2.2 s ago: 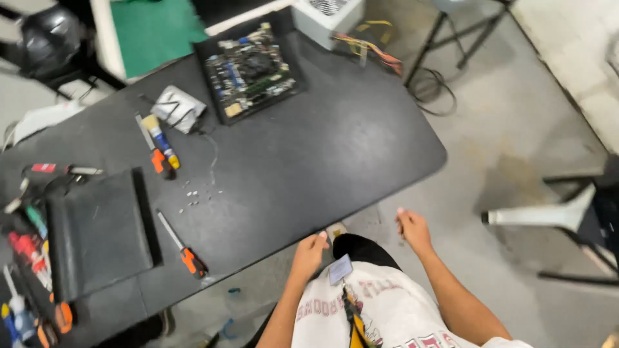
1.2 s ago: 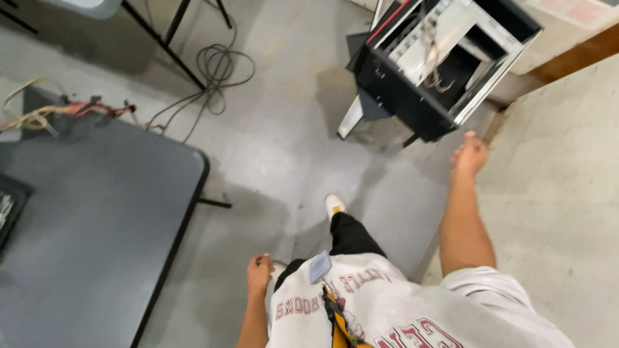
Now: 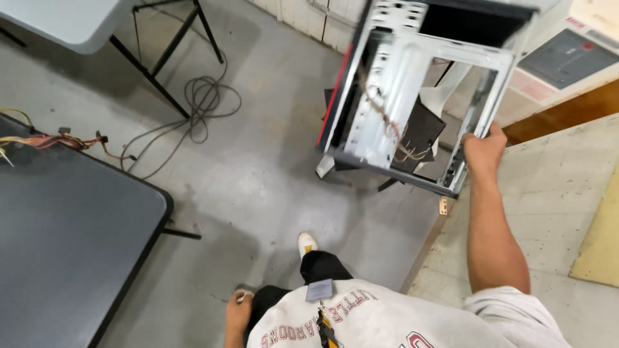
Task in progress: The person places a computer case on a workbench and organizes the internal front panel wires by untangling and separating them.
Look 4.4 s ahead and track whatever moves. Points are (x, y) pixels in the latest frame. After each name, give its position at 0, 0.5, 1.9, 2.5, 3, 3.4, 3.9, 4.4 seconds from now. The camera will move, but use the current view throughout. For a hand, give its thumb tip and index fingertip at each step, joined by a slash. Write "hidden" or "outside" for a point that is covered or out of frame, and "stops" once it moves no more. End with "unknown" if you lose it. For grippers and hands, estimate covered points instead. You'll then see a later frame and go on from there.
open metal computer case: (426, 97) (96, 203) outside outside outside outside stops
bundle of multicolored front panel wires: (399, 140) (198, 242) outside outside outside outside stops
left hand: (251, 294)/(248, 293) (99, 280)/(112, 268) outside outside outside outside outside outside
right hand: (469, 139)/(473, 128) (199, 160)/(149, 113) outside outside outside outside outside outside

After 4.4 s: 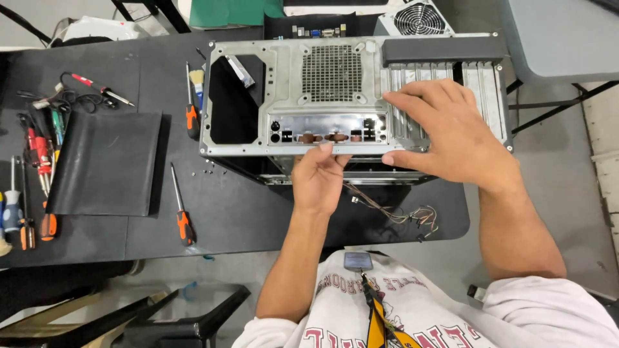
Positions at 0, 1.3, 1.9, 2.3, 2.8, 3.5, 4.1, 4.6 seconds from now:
bundle of multicolored front panel wires: (406, 217) (384, 231) (363, 237) (399, 221) (370, 175) (389, 196) (379, 203) (378, 204)
left hand: (330, 144)/(323, 143) (346, 238)/(345, 228) (354, 224)/(348, 211) (371, 220)/(367, 197) (360, 195)/(356, 189) (384, 200)/(384, 190) (379, 204)/(383, 201) (383, 215)/(384, 197)
right hand: (386, 159)/(386, 98) (399, 245)/(397, 227) (380, 245)/(374, 232) (408, 209)/(390, 211) (410, 198)/(400, 187) (400, 198)/(398, 192) (396, 200)/(395, 201) (395, 194)/(390, 188)

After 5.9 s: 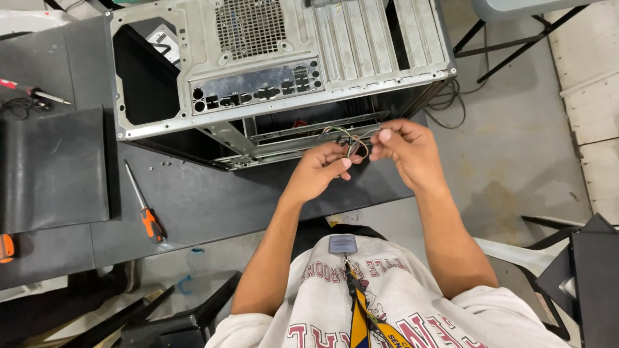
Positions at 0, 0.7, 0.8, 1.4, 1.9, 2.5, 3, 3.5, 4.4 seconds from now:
bundle of multicolored front panel wires: (350, 144) (341, 142) (339, 142) (353, 154) (342, 133) (352, 130) (346, 135) (342, 134) (333, 134)
left hand: (353, 161)/(356, 150) (342, 156)/(349, 146) (339, 155)/(348, 146) (342, 178)/(337, 158) (330, 156)/(330, 151) (332, 152)/(333, 156) (338, 150)/(339, 150) (338, 160)/(336, 150) (321, 150)/(323, 149)
right hand: (382, 132)/(380, 131) (374, 144)/(370, 132) (374, 153)/(369, 144) (378, 144)/(377, 149) (355, 153)/(356, 131) (346, 143)/(347, 143) (343, 151)/(344, 146) (346, 145)/(340, 143) (350, 143)/(344, 136)

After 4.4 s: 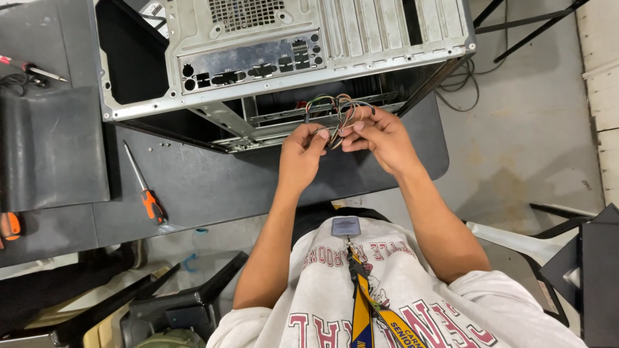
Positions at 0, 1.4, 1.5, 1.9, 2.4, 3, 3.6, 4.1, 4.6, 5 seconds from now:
bundle of multicolored front panel wires: (338, 116) (320, 120) (319, 119) (318, 120) (344, 141) (345, 141) (347, 142) (299, 141) (260, 157) (269, 152)
left hand: (324, 133)/(327, 132) (324, 136)/(323, 132) (322, 133)/(322, 130) (323, 134)/(321, 131) (350, 151)/(345, 144) (350, 146)/(352, 131) (355, 150)/(352, 130) (317, 145)/(305, 112) (267, 152)/(265, 152) (273, 153)/(267, 143)
right hand: (355, 126)/(349, 118) (330, 145)/(331, 147) (329, 145)/(330, 144) (329, 156)/(329, 156) (359, 128)/(354, 121) (375, 126)/(374, 118) (377, 112)/(371, 113) (316, 129)/(311, 122) (274, 147)/(251, 110) (283, 157)/(277, 148)

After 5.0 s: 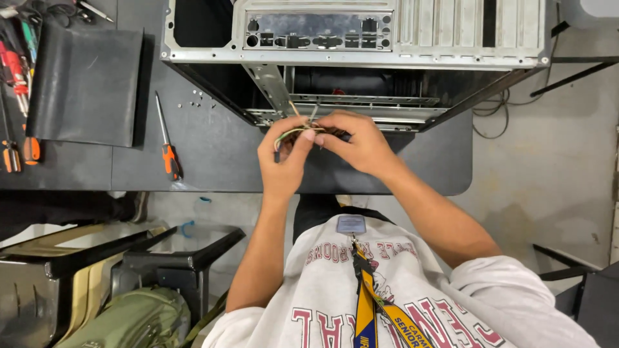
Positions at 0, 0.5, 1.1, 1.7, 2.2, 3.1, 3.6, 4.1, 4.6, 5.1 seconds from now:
bundle of multicolored front panel wires: (305, 129) (390, 144) (409, 162) (397, 162) (393, 174) (378, 148) (372, 144) (387, 141) (388, 140) (392, 139)
left hand: (310, 130)/(306, 119) (373, 172)/(380, 128) (398, 162)/(418, 159) (388, 165)/(402, 162) (390, 166)/(404, 166) (386, 156)/(394, 145) (395, 129)/(393, 134) (408, 122)/(415, 113) (385, 124)/(396, 114) (390, 118)/(399, 113)
right hand: (317, 138)/(312, 127) (399, 144)/(395, 138) (413, 161)/(416, 155) (392, 187)/(413, 152) (401, 188)/(413, 159) (379, 157)/(384, 160) (375, 147)/(372, 154) (405, 127)/(397, 135) (407, 125)/(398, 131) (413, 125)/(408, 128)

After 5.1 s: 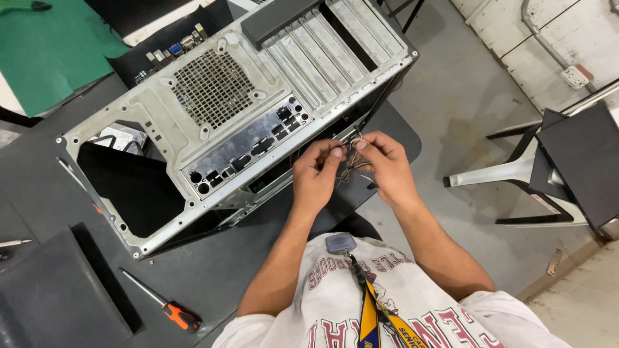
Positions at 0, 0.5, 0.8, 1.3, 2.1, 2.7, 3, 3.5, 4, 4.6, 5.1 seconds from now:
bundle of multicolored front panel wires: (351, 162) (353, 161) (347, 164) (347, 163) (343, 172) (344, 173) (340, 171) (296, 222) (278, 226) (282, 222) (283, 230)
left hand: (337, 150)/(341, 141) (346, 146)/(351, 141) (350, 149)/(351, 142) (341, 147)/(342, 147) (338, 148)/(346, 145) (336, 152)/(340, 148) (332, 147)/(340, 144) (271, 221)/(274, 217) (245, 228)/(250, 224) (248, 224)/(252, 222) (279, 231)/(280, 230)
right hand: (357, 142)/(354, 146) (354, 142)/(353, 144) (351, 149)/(352, 150) (354, 147)/(349, 148) (355, 153)/(351, 155) (349, 150)/(348, 153) (342, 146)/(338, 143) (307, 199)/(294, 196) (292, 223)/(286, 220) (293, 221)/(292, 219) (289, 222)/(290, 223)

